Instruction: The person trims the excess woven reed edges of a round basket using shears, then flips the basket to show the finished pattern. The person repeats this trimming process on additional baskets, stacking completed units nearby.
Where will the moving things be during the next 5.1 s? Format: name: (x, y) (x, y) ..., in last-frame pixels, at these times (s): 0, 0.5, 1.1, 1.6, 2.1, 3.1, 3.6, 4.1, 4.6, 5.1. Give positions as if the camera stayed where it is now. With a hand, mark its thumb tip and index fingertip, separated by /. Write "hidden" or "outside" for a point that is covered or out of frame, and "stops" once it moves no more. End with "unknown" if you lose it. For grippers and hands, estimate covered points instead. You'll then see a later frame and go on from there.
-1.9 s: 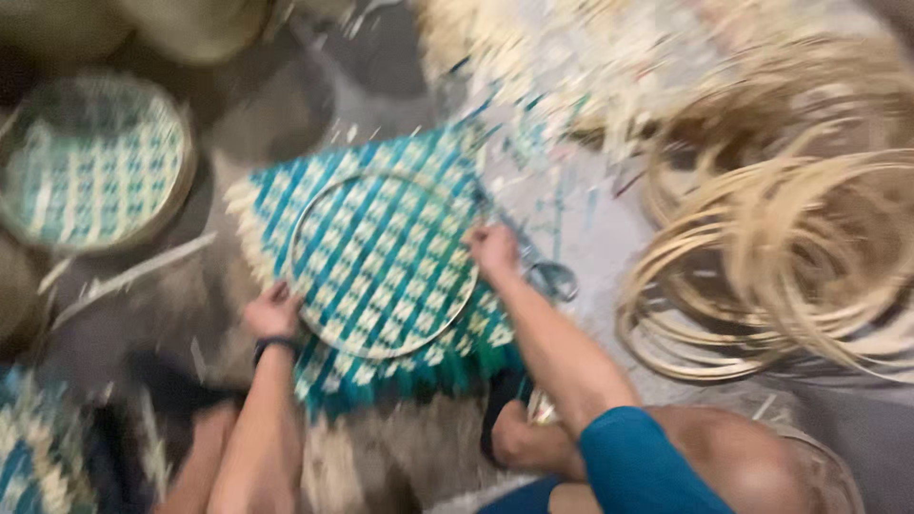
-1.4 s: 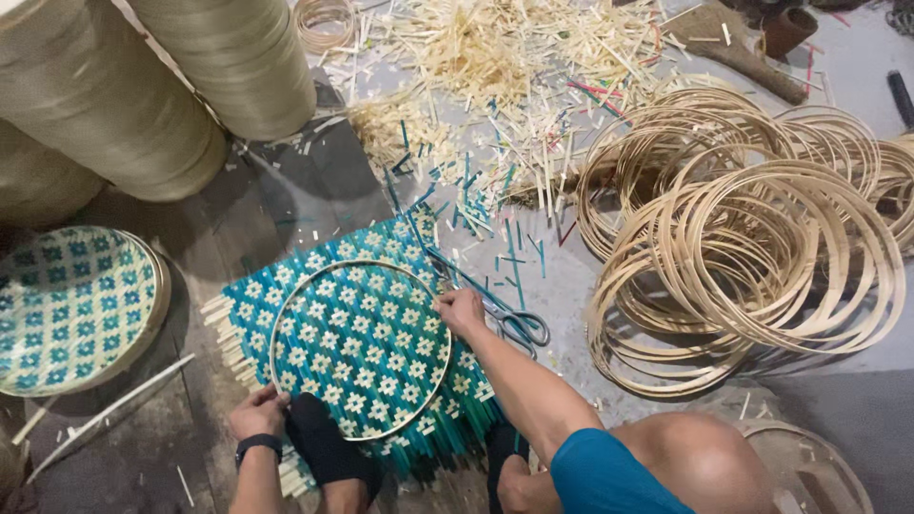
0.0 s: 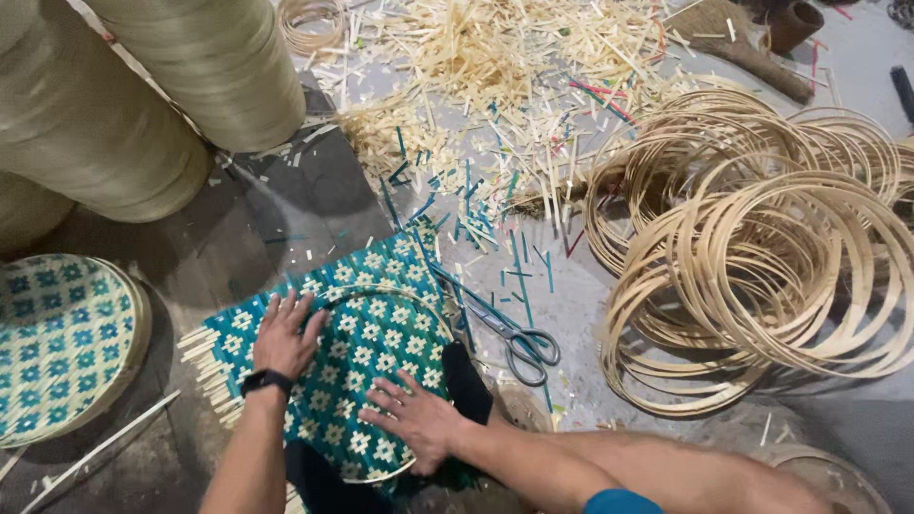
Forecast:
teal and cream woven reed mat: (350, 360) (360, 358) (366, 359) (366, 360) (359, 363) (369, 377) (374, 384) (364, 397) (380, 407) (389, 404)
thin bamboo hoop: (371, 383) (367, 373) (370, 375) (370, 377) (371, 377) (370, 382) (374, 386) (373, 391) (386, 400) (389, 398)
left hand: (318, 318)/(307, 298) (314, 293)/(310, 294) (320, 294)/(316, 296) (322, 294)/(317, 294) (321, 293)/(322, 285) (325, 295)/(322, 302) (327, 299)/(322, 306) (272, 346)/(259, 343) (277, 385)/(288, 400) (277, 423)/(288, 447)
right hand: (419, 475)/(362, 411) (403, 474)/(359, 406) (377, 486)/(355, 418) (370, 475)/(358, 422) (353, 349)/(346, 319) (389, 289)/(389, 291) (399, 292)/(408, 307) (286, 322)/(312, 317) (278, 355)/(300, 320) (262, 395)/(291, 362)

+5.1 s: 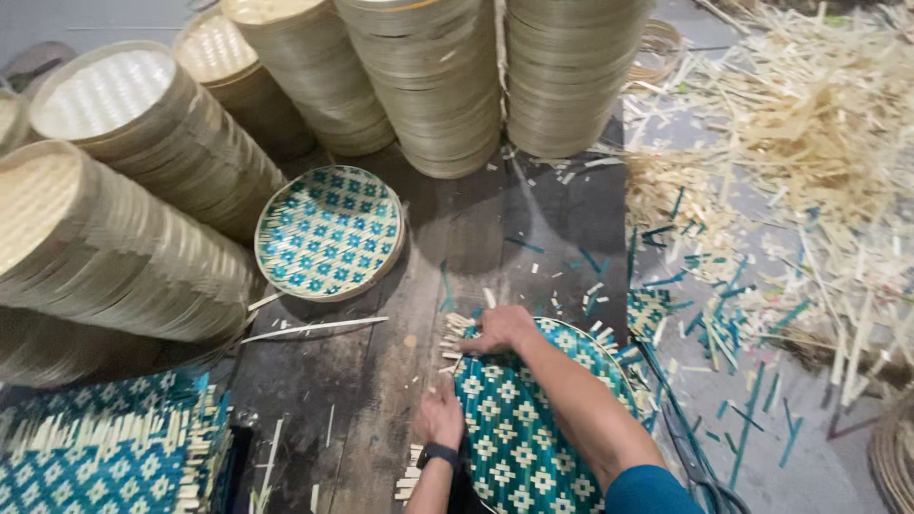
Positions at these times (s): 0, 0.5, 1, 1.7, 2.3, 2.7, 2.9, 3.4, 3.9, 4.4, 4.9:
teal and cream woven reed mat: (536, 423) (540, 424) (541, 407) (545, 428) (598, 375) (556, 410) (558, 447) (561, 426) (562, 425) (562, 428) (551, 422)
thin bamboo hoop: (547, 423) (550, 426) (541, 407) (547, 427) (601, 373) (589, 401) (584, 414) (570, 447) (558, 441) (557, 442) (551, 435)
round wooden mold: hidden hidden hidden hidden hidden (573, 418) (564, 455) (570, 442) (558, 440) (557, 439) (550, 432)
metal shears: (691, 468) (691, 468) (691, 468) hidden hidden hidden hidden hidden hidden hidden outside
left hand: (449, 375)/(443, 397) (449, 375)/(449, 394) (463, 426)/(445, 416) (458, 394)/(443, 396) (441, 374)/(456, 363) (462, 401)/(469, 394) (449, 429)/(448, 413) (564, 469)/(521, 426) (523, 438)/(494, 390) (529, 443)/(501, 397) (615, 469)/(574, 404)
right hand: (459, 351)/(486, 335) (457, 354)/(489, 340) (669, 437)/(682, 425) (625, 450)/(643, 456) (629, 399)/(627, 404) (628, 408)/(632, 404) (651, 439)/(660, 427) (576, 417)/(578, 378) (582, 441)/(602, 385) (591, 447)/(609, 401) (706, 513)/(731, 497)

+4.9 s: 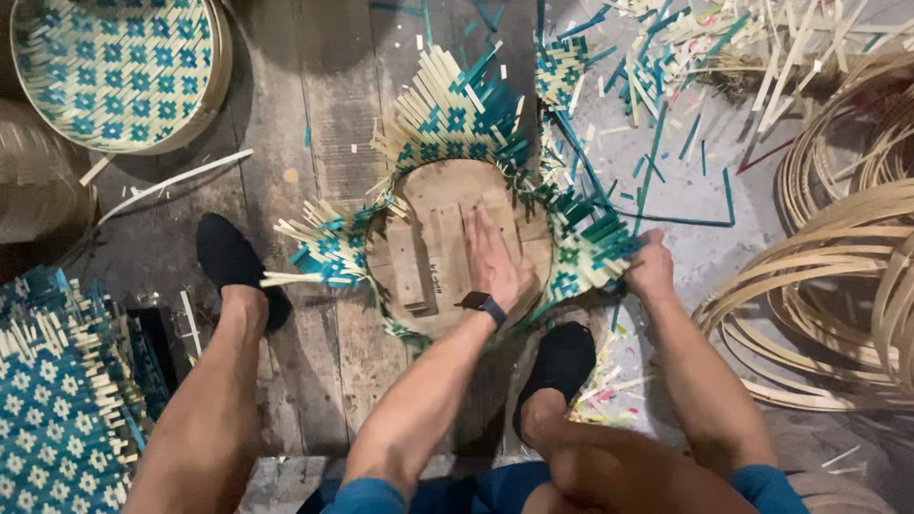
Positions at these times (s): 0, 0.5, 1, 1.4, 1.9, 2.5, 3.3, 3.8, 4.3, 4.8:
teal and cream woven reed mat: (457, 236) (445, 231) (450, 243) (452, 251) (445, 250) (447, 261) (453, 259) (447, 269) (450, 263) (445, 255)
thin bamboo hoop: (458, 248) (437, 241) (438, 247) (438, 251) (439, 257) (447, 263) (454, 265) (447, 272) (452, 265) (447, 260)
round wooden mold: (457, 246) (435, 240) (442, 253) (444, 257) (439, 257) (446, 263) (454, 265) (447, 270) (452, 265) (447, 260)
metal shears: (628, 268) (608, 285) (606, 270) (598, 257) (565, 242) (540, 231) (572, 230) (566, 237) (569, 229) (579, 216)
left hand: (527, 263)/(479, 210) (498, 272)/(476, 218) (493, 276)/(483, 235) (492, 287)/(488, 251) (481, 302)/(484, 256) (472, 305)/(492, 274) (470, 338)/(475, 300) (469, 348)/(464, 323) (470, 311)/(449, 275) (522, 250)/(458, 207)
right hand: (619, 265)/(643, 246) (615, 310)/(622, 297) (594, 286)/(610, 277) (597, 270)/(608, 262) (561, 254)/(590, 247) (551, 236)/(564, 217) (570, 235)/(574, 213) (580, 251)/(582, 230) (581, 249)/(602, 235) (579, 228)/(593, 201)

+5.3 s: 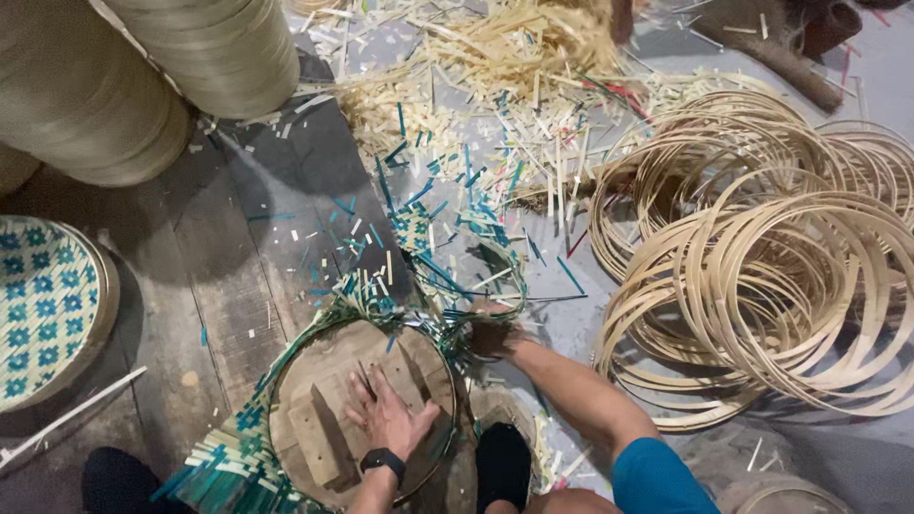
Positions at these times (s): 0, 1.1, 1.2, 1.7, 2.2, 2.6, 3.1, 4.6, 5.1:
metal shears: (460, 328) (454, 352) (455, 351) (432, 330) (426, 335) (417, 334) (412, 337) (430, 339) (435, 329)
left hand: (435, 407)/(370, 365) (429, 469)/(403, 393) (423, 475)/(404, 398) (395, 471)/(409, 411) (386, 474)/(407, 432) (386, 476)/(409, 441) (403, 367)/(329, 398) (438, 442)/(374, 383) (437, 449)/(376, 382)
right hand: (467, 326)/(469, 314) (456, 335)/(456, 317) (464, 337)/(465, 320) (456, 332)/(460, 320) (464, 343)/(463, 323) (456, 338)/(456, 320) (452, 339)/(451, 323) (459, 347)/(463, 330) (447, 330)/(455, 321)

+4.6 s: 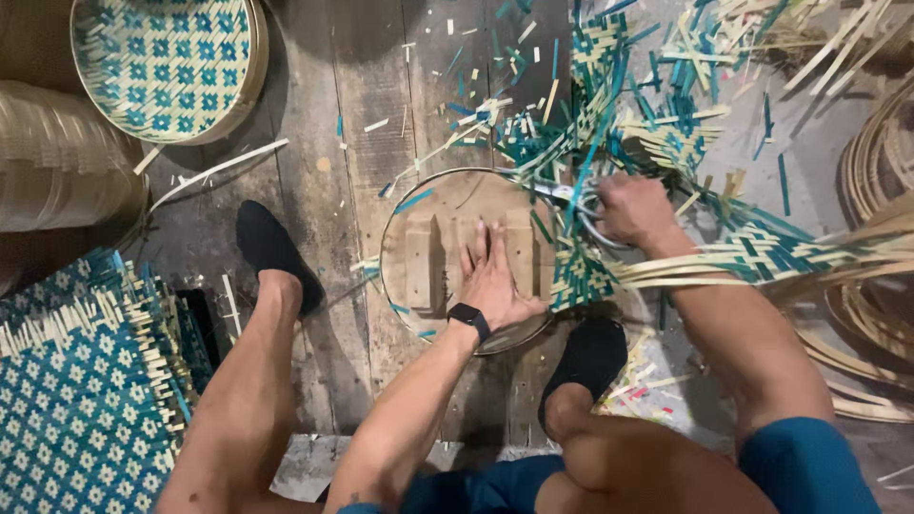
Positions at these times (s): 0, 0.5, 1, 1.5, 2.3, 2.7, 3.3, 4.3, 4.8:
teal and cream woven reed mat: (471, 260) (473, 260) (473, 261) (476, 264) (463, 264) (463, 262) (469, 256) (497, 225) (486, 240)
thin bamboo hoop: (471, 260) (473, 260) (473, 261) (476, 264) (463, 264) (463, 262) (469, 256) (497, 225) (486, 240)
round wooden mold: (471, 260) (473, 260) (473, 261) (477, 264) (467, 264) (466, 262) (469, 256) (496, 226) (485, 242)
metal shears: (574, 197) (584, 187) (675, 254) (789, 106) (666, 233) stops
left hand: (543, 305)/(493, 224) (540, 311)/(496, 224) (538, 308)/(495, 224) (536, 307)/(496, 225) (495, 181)/(489, 173) (501, 178)/(493, 170) (398, 202)/(392, 198) (462, 311)/(464, 319) (443, 312)/(435, 311)
right hand: (594, 213)/(606, 194) (586, 189)/(599, 181) (686, 252)/(694, 256) (738, 149)/(771, 154) (548, 235)/(558, 227) (551, 234)/(556, 234) (563, 256)/(566, 253) (579, 278)/(587, 278) (548, 264)/(572, 237)

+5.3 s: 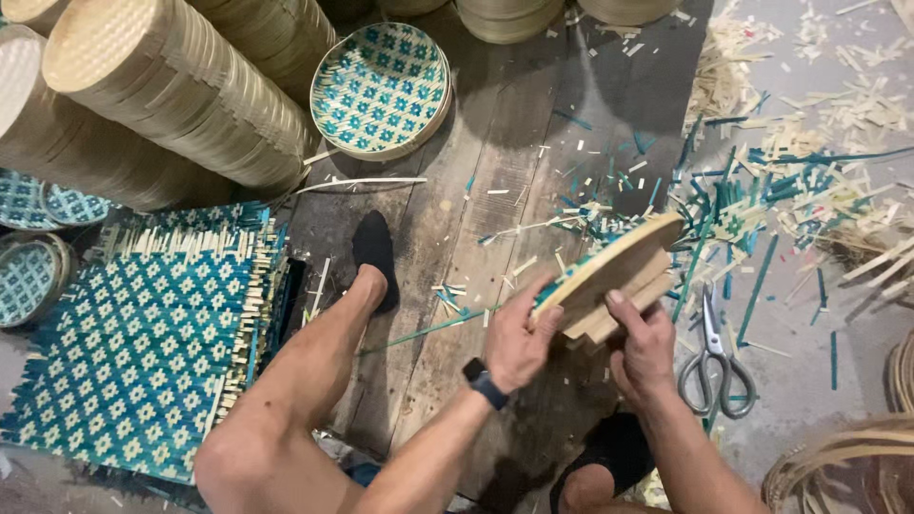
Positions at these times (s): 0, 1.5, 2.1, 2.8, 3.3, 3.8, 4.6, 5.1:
teal and cream woven reed mat: (600, 261) (560, 288) (576, 274) (508, 151) (378, 89) (382, 97) (392, 103) (393, 108)
thin bamboo hoop: (606, 267) (560, 288) (576, 274) (508, 151) (378, 89) (382, 97) (392, 103) (393, 108)
round wooden mold: (617, 286) hidden hidden (582, 303) stops
left hand: (561, 311)/(546, 276) (483, 218)/(484, 230) (578, 389)/(598, 361) (460, 243)/(481, 228) (395, 152)/(404, 135) (396, 157)/(409, 142) (328, 124)/(326, 119) (326, 116)/(329, 118)
right hand: (618, 296)/(618, 283) (647, 389)/(616, 380) (640, 405)/(614, 409) (652, 402)/(626, 414) (656, 398)/(629, 401) (656, 392)/(625, 397) (468, 74)/(478, 72) (446, 63)/(455, 67)

